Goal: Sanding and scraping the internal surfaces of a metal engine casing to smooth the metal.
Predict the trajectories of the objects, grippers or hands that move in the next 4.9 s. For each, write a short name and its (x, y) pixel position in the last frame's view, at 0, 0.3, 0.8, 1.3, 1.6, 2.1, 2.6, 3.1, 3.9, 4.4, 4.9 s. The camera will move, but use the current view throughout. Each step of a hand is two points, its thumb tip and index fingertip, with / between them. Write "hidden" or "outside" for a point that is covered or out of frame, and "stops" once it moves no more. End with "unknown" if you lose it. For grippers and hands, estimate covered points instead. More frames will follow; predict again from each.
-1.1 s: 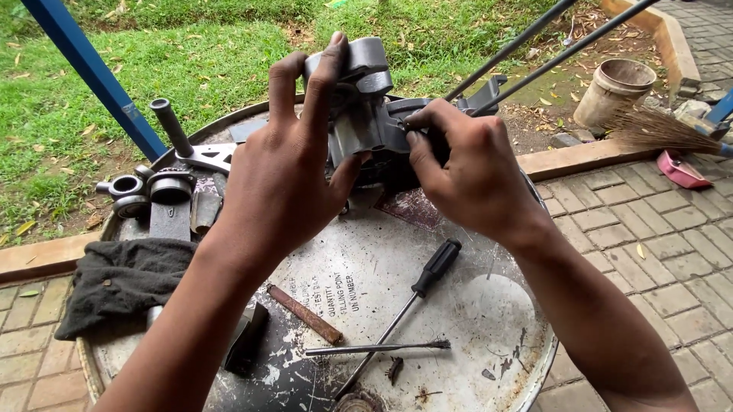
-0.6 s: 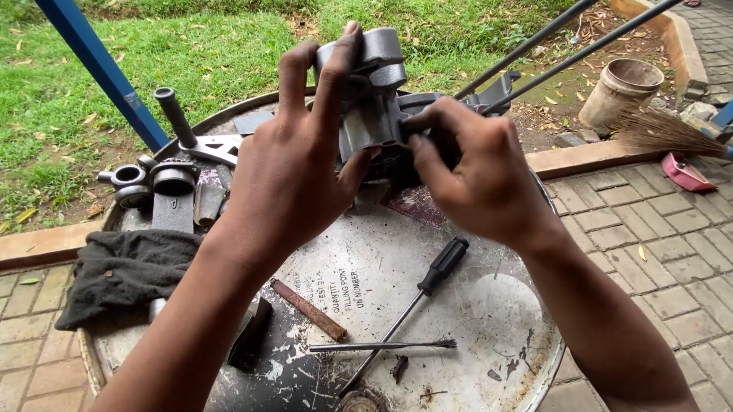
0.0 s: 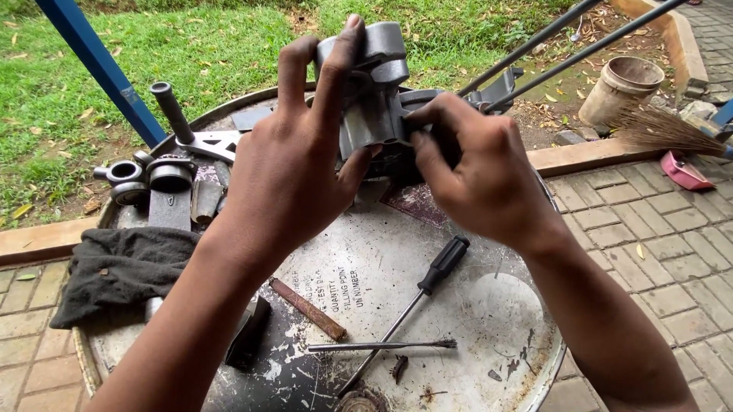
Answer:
small dark piece of sandpaper: (411, 127) (417, 127) (427, 136) (423, 129) (423, 127) (421, 112) (422, 128) (423, 117) stops
right hand: (410, 138)/(406, 131) (411, 139)/(409, 135) (424, 143)/(423, 144) (421, 136)/(422, 135) (423, 134)/(424, 129) (420, 123)/(422, 117) (418, 133)/(419, 131) (420, 125)/(421, 113) (416, 128)/(408, 122) (417, 128)/(407, 114) (419, 126)/(409, 112)

